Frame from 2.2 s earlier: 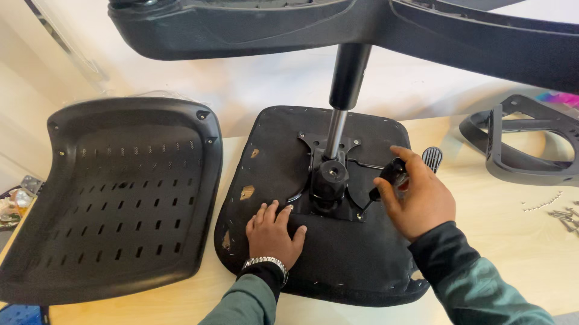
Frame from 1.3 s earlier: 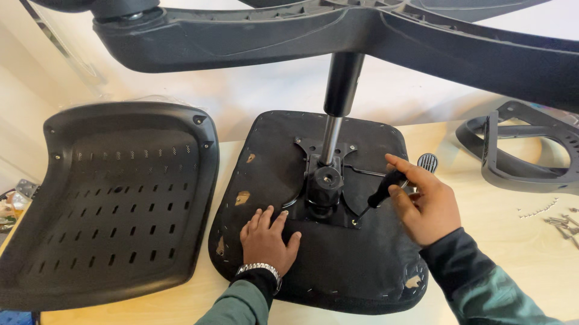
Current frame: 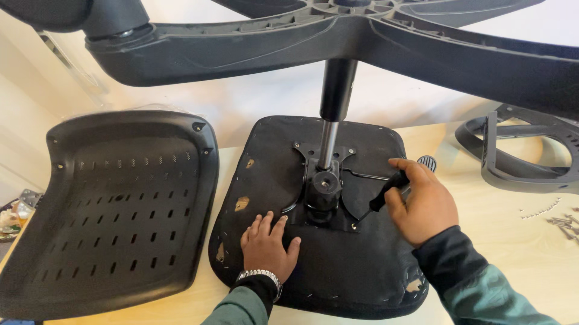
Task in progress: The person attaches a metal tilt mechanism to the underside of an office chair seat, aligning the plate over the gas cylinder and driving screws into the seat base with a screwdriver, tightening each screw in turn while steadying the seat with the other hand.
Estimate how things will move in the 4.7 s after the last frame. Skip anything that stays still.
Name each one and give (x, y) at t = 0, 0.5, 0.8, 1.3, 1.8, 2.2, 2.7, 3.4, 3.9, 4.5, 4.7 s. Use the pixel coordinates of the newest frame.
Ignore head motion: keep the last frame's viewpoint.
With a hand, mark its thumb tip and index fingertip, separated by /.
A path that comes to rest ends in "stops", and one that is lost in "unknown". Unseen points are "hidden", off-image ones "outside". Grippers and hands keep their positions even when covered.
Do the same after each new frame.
black-handled screwdriver: (384, 194) (389, 195) (392, 201) (381, 201) (383, 196) (393, 197) (387, 207) (380, 203) stops
right hand: (390, 190)/(392, 159) (388, 188)/(413, 175) (385, 192)/(419, 188) (363, 196)/(385, 185) (384, 197)/(395, 177) (387, 192)/(416, 183) (382, 208)/(393, 168) (377, 211)/(383, 171) (377, 205)/(384, 172) (388, 203)/(389, 163) (385, 204)/(392, 175)

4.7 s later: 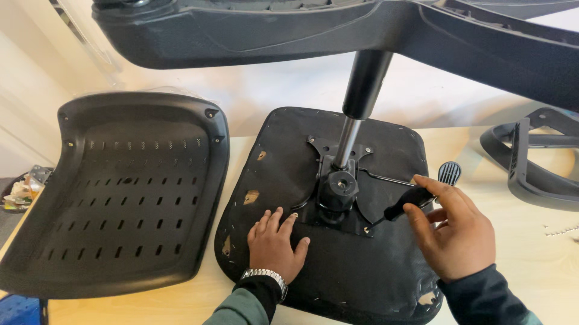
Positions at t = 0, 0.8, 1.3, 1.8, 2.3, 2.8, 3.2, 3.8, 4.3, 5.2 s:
right hand: (409, 211)/(419, 180) (415, 205)/(420, 179) (415, 204)/(421, 176) (419, 203)/(421, 173) (412, 202)/(419, 174) (412, 202)/(422, 174) (415, 197)/(425, 172) (418, 199)/(426, 175) (421, 202)/(425, 176) (424, 204)/(423, 176)

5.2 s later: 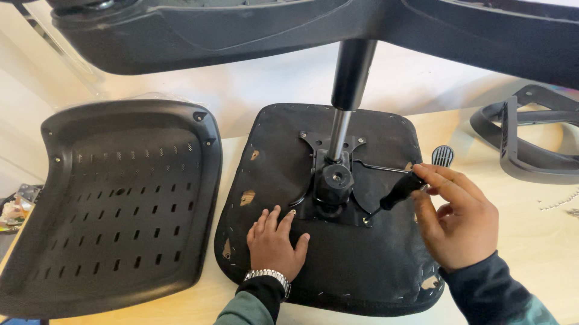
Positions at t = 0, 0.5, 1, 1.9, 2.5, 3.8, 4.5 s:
left hand: (305, 236)/(290, 210) (305, 236)/(290, 210) (305, 236)/(290, 212) (321, 238)/(273, 206) (331, 244)/(270, 204) (331, 245)/(271, 199) (332, 244)/(269, 199)

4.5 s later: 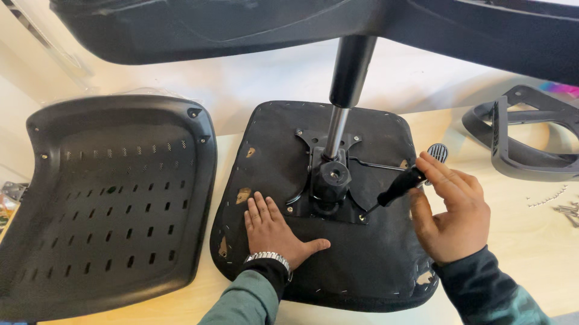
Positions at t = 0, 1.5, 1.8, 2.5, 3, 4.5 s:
left hand: (328, 243)/(264, 198) (309, 229)/(263, 197) (308, 230)/(277, 196) (308, 230)/(278, 196) (308, 230)/(278, 196) (308, 229)/(266, 200)
right hand: (418, 193)/(418, 162) (402, 190)/(415, 160) (397, 192)/(406, 164) (401, 187)/(410, 160) (407, 191)/(413, 157) (401, 186)/(408, 155)

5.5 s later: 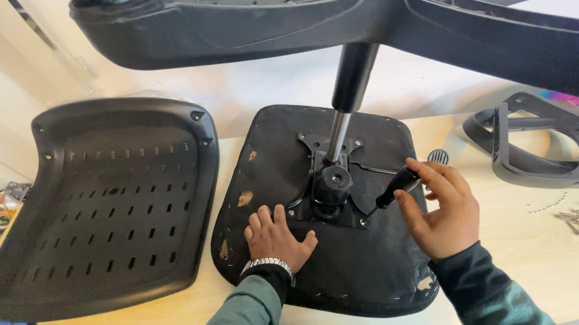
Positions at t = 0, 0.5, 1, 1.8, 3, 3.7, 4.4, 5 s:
left hand: (311, 235)/(277, 209) (312, 236)/(279, 226) (310, 235)/(285, 241) (310, 235)/(279, 213) (310, 236)/(283, 213) stops

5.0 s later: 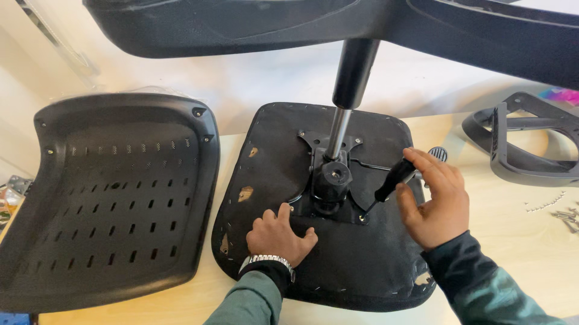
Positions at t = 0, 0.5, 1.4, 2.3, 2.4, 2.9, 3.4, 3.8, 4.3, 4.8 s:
left hand: (310, 233)/(283, 209) (308, 230)/(283, 208) (304, 225)/(283, 213) (304, 223)/(286, 209) (301, 225)/(288, 200) (305, 226)/(303, 210) (304, 228)/(287, 210) stops
right hand: (403, 188)/(407, 153) (400, 183)/(405, 155) (381, 167)/(408, 153) (402, 173)/(420, 153) (388, 176)/(418, 157) (394, 174)/(394, 136) (391, 175)/(396, 136) (384, 171)/(406, 149) (382, 181)/(402, 153) (379, 188)/(385, 144)

